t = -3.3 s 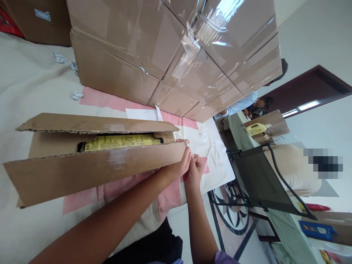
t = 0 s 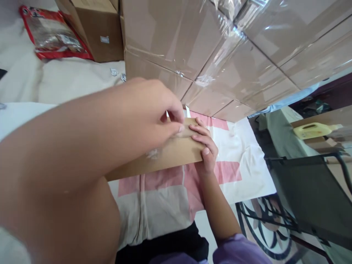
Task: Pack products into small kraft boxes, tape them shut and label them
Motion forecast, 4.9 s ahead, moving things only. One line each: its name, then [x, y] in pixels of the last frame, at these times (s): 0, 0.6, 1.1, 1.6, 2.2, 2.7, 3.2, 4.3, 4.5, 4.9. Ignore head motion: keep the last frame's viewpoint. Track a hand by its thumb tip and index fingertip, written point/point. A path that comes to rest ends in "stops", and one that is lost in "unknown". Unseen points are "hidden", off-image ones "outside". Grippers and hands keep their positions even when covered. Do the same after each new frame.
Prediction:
small kraft box: [165, 149] [167, 152] [159, 149] [155, 147] [152, 147] [149, 145] [147, 143] stops
piece of clear tape: hidden [190, 126] [183, 132] [202, 128] [187, 130] [200, 128] [175, 135] [163, 134] [164, 131] [158, 130]
right hand: [204, 151]/[190, 138] [194, 168]/[193, 137] [191, 167]/[191, 137] [192, 166]/[192, 137] [190, 166]/[194, 137] [186, 162]/[190, 141] [190, 162]/[191, 142] stops

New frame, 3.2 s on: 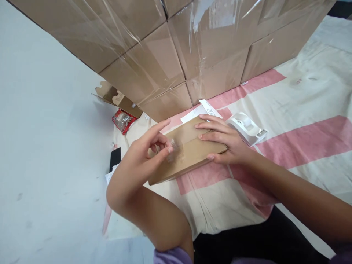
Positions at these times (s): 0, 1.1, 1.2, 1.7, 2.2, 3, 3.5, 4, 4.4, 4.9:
piece of clear tape: [173, 148] [173, 148] [173, 145] [171, 146] [175, 153] stops
folded white label sheet: [198, 111] [198, 111] [198, 111] [198, 111] [198, 111] [198, 111] [198, 111] [198, 114] [197, 114] [205, 106]
white tape dispenser: [247, 128] [247, 128] [247, 128] [247, 128] [247, 128] [247, 128] [247, 128] [257, 125] stops
left hand: [172, 145]/[171, 120] [175, 153]/[173, 128] [174, 152]/[170, 126] [176, 145]/[171, 131] [175, 144]/[171, 134] [178, 153]/[167, 130] [179, 149]/[167, 128] [178, 147]/[168, 128] stops
right hand: [205, 160]/[199, 142] [206, 161]/[197, 142] [206, 161]/[197, 141] [205, 161]/[198, 141] [219, 131]/[206, 116] [208, 131]/[203, 122] [205, 126]/[207, 116] [214, 121]/[215, 110] [215, 124]/[211, 113] [215, 121]/[211, 113]

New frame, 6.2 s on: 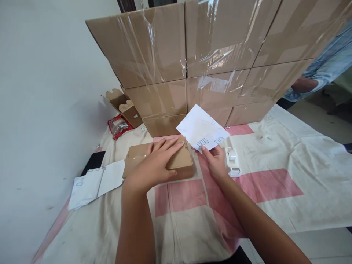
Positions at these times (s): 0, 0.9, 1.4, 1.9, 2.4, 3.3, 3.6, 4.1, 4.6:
folded white label sheet: [201, 128] [203, 129] [206, 126] [209, 135] [210, 138] [199, 139] [199, 136] [198, 141] [198, 141]
left hand: [174, 170]/[184, 143] [203, 152]/[203, 135] [206, 150]/[206, 135] [204, 151]/[205, 149] [197, 141]/[198, 145] [186, 140]/[186, 144] [198, 147]/[195, 146] [186, 140]/[182, 136] [177, 141]/[174, 151]
right hand: [202, 145]/[202, 142] [205, 149]/[201, 145] [211, 147]/[202, 148] [210, 152]/[203, 156] [209, 151]/[204, 159] unknown

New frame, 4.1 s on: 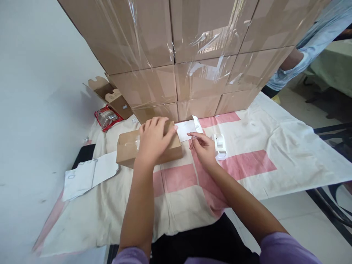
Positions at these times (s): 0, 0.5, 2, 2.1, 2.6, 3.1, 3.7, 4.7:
small white label sticker: hidden [181, 145] [175, 153] stops
left hand: [176, 127]/[172, 124] [167, 129]/[166, 139] [166, 129]/[165, 134] stops
right hand: [192, 138]/[189, 135] [184, 142]/[184, 143] [175, 152]/[177, 146] [175, 151]/[177, 146] [175, 150]/[178, 144] [175, 149]/[178, 143] [180, 146]/[179, 141] [177, 149]/[178, 149]

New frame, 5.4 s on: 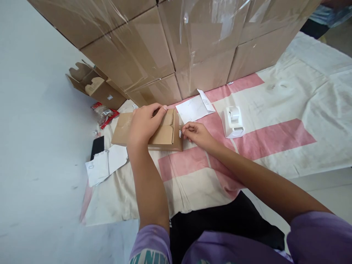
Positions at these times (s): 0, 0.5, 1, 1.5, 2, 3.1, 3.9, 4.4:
right hand: [182, 131]/[183, 133] [182, 132]/[184, 133] [183, 138]/[178, 129] [186, 135]/[183, 136] [184, 137]/[183, 139] [183, 137]/[183, 139] [182, 137]/[182, 138] [182, 133]/[181, 136]

